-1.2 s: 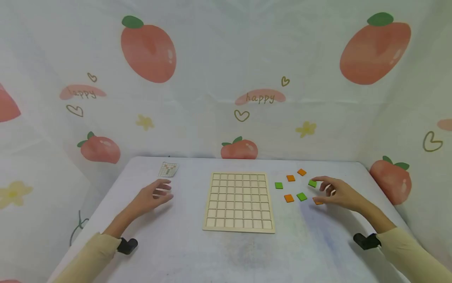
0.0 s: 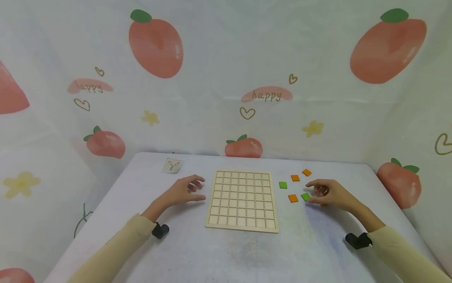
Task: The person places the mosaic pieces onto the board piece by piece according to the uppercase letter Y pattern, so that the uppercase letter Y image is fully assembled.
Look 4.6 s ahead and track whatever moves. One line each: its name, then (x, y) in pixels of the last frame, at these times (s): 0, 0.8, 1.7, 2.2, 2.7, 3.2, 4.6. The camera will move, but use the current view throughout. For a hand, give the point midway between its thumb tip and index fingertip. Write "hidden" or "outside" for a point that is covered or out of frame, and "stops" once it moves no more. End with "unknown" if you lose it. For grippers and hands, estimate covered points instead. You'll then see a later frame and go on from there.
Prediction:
green square mosaic tile: (306, 197) (306, 197) (305, 192) (302, 191) (293, 192) (287, 195) (258, 205)
left hand: (202, 191) (211, 194) stops
right hand: (308, 196) (305, 198) (303, 196) (301, 194) (291, 196) (286, 199) (257, 208)

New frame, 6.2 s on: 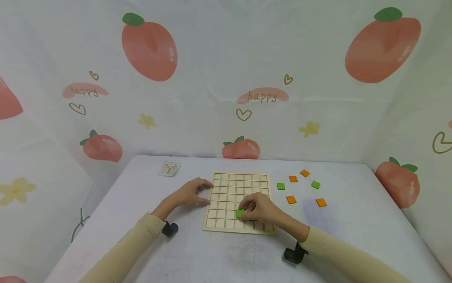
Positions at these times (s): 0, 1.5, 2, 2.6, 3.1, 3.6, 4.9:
right hand: (237, 217) (253, 212) (280, 198) (281, 186) (279, 188) (279, 188) (273, 189)

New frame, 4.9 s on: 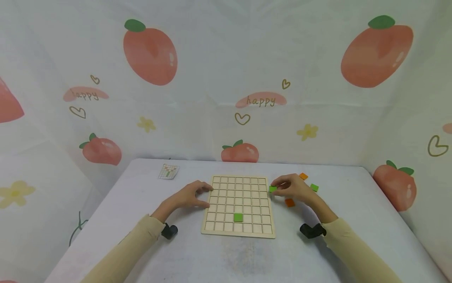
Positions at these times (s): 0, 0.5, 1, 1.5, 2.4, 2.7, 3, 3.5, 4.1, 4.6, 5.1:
green square mosaic tile: (273, 189) (260, 194) (252, 200) (245, 206) (240, 208) stops
right hand: (271, 192) (259, 197) (250, 204) (242, 209) (236, 211) (235, 211) (235, 211) (234, 212) (234, 211) (244, 208) (270, 203)

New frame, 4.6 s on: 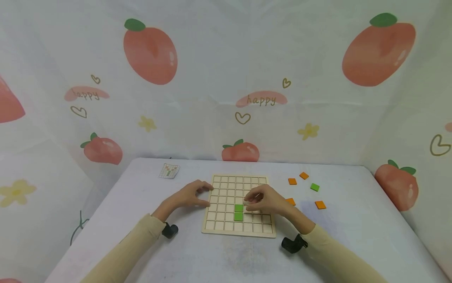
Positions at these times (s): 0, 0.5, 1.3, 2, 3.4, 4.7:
green square mosaic tile: (315, 187) (315, 187) (315, 187) (315, 187) (313, 187) (281, 193)
right hand: (244, 207) (271, 202) (312, 197) (317, 188) (312, 189) (280, 196)

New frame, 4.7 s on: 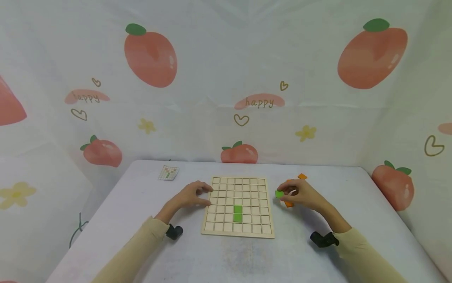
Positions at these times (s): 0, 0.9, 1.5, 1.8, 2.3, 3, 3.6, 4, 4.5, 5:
green square mosaic tile: (279, 193) (249, 197) (240, 198) (239, 200) stops
right hand: (278, 197) (247, 200) (237, 201) (235, 202) (235, 202) (234, 203) (249, 199) (269, 201) (289, 204) (292, 203)

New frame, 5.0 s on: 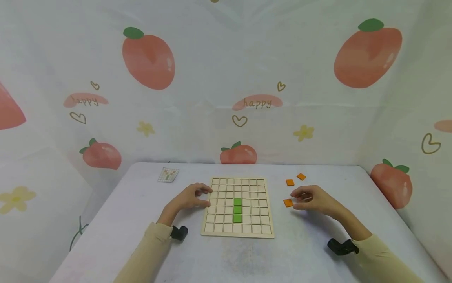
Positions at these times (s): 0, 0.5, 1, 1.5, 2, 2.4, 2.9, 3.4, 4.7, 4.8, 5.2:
orange square mosaic tile: (288, 203) (288, 203) (288, 203) (287, 201) (281, 198) (273, 196) (259, 194) (245, 193) (225, 187) stops
right hand: (292, 203) (286, 205) (286, 206) (285, 206) (280, 202) (271, 201) (256, 198) (243, 196) (222, 188) stops

